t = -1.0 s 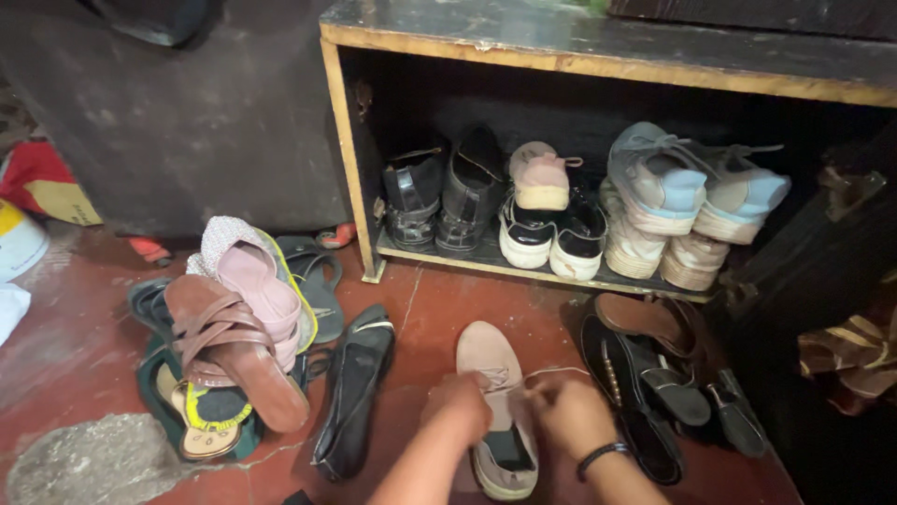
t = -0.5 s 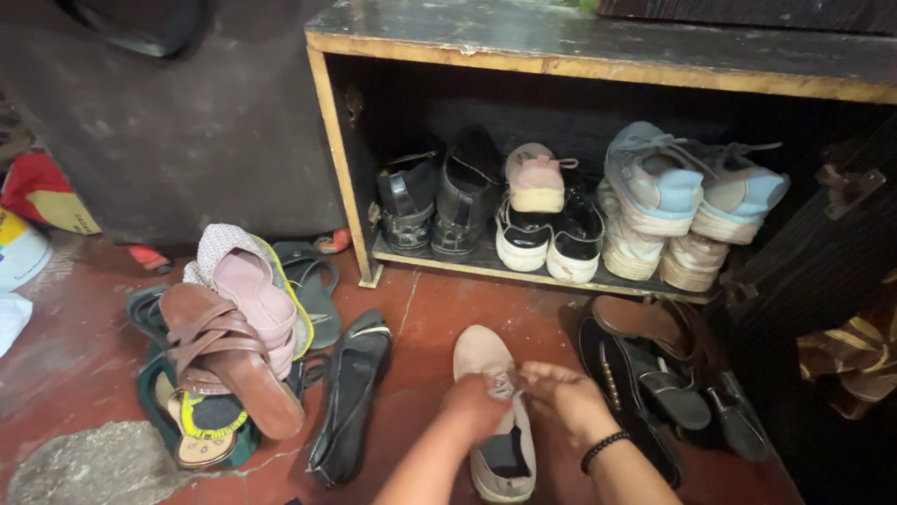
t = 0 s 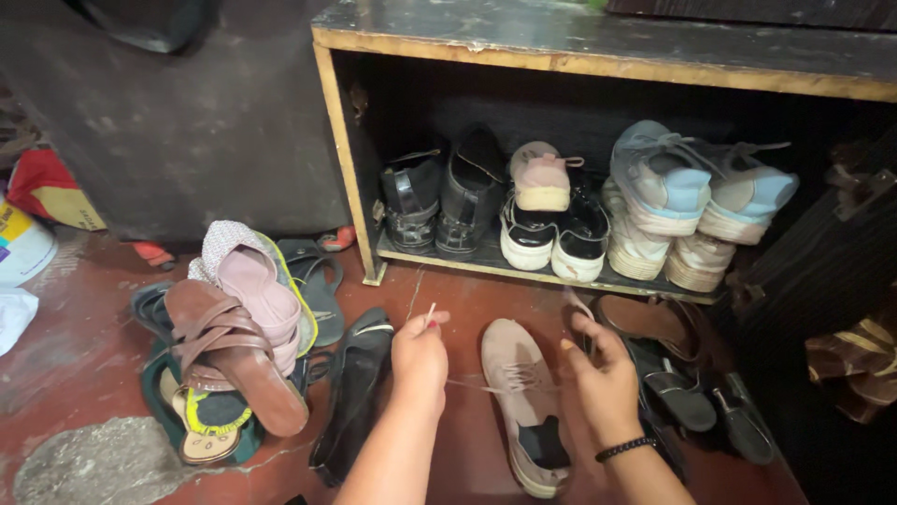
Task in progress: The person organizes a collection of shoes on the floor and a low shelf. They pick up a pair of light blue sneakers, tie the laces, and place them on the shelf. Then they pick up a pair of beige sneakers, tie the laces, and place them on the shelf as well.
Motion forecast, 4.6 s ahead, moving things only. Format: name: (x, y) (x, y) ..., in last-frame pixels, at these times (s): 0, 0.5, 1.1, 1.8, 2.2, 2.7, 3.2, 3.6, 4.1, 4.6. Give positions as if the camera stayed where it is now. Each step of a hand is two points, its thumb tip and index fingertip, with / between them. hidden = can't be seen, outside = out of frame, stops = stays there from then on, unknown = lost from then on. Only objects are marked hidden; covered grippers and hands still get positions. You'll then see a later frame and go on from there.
pale pink-beige lace-up sneaker: (523, 405) (528, 406) (528, 404) (531, 407) (531, 409) (529, 406) (529, 406) (517, 403) (503, 404) (502, 403)
left hand: (437, 326)/(449, 315) (544, 371)/(514, 304) (535, 387)/(536, 381) (531, 387)/(529, 390) (527, 398)/(528, 391) (501, 383)/(509, 381) (467, 384)/(458, 375) (507, 408)/(500, 378) (483, 390)/(483, 382) (484, 380)/(477, 383)
right hand: (568, 344)/(572, 319) (525, 376)/(516, 364) (541, 369)/(543, 380) (536, 394)/(539, 391) (545, 394)/(532, 377) (562, 355)/(556, 365) (561, 391)/(594, 407) (549, 431)/(555, 424) (522, 416)/(519, 384) (537, 406)/(540, 411)

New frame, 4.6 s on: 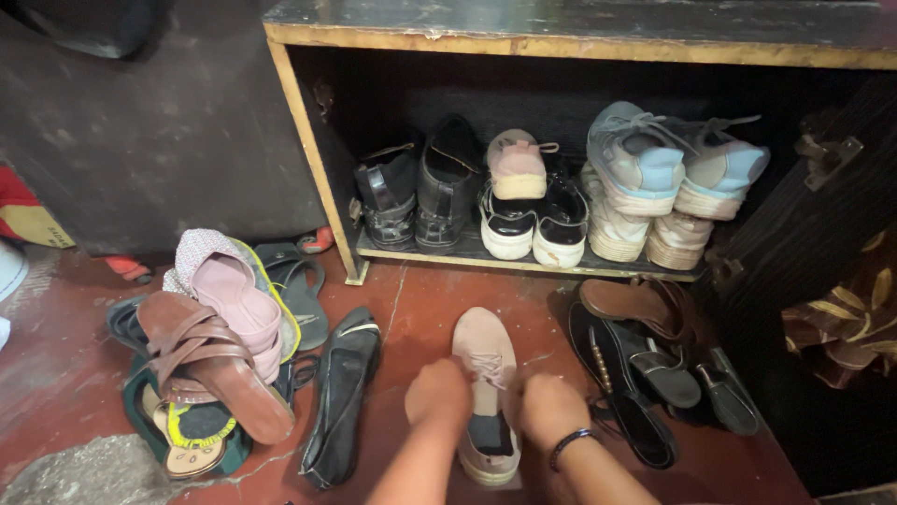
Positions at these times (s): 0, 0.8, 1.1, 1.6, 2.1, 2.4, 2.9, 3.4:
left hand: (465, 371)/(460, 375) (460, 376)/(464, 367) (473, 385)/(462, 362) (468, 386)/(467, 370) (469, 376)/(474, 359) (476, 373)/(477, 365) (460, 378)/(463, 364) (455, 387)/(454, 386)
right hand: (520, 393)/(524, 398) (522, 386)/(517, 385) (513, 395)/(526, 373) (509, 408)/(500, 380) (509, 376)/(505, 367) (500, 379)/(509, 377) (502, 390)/(500, 376) (518, 378)/(521, 388)

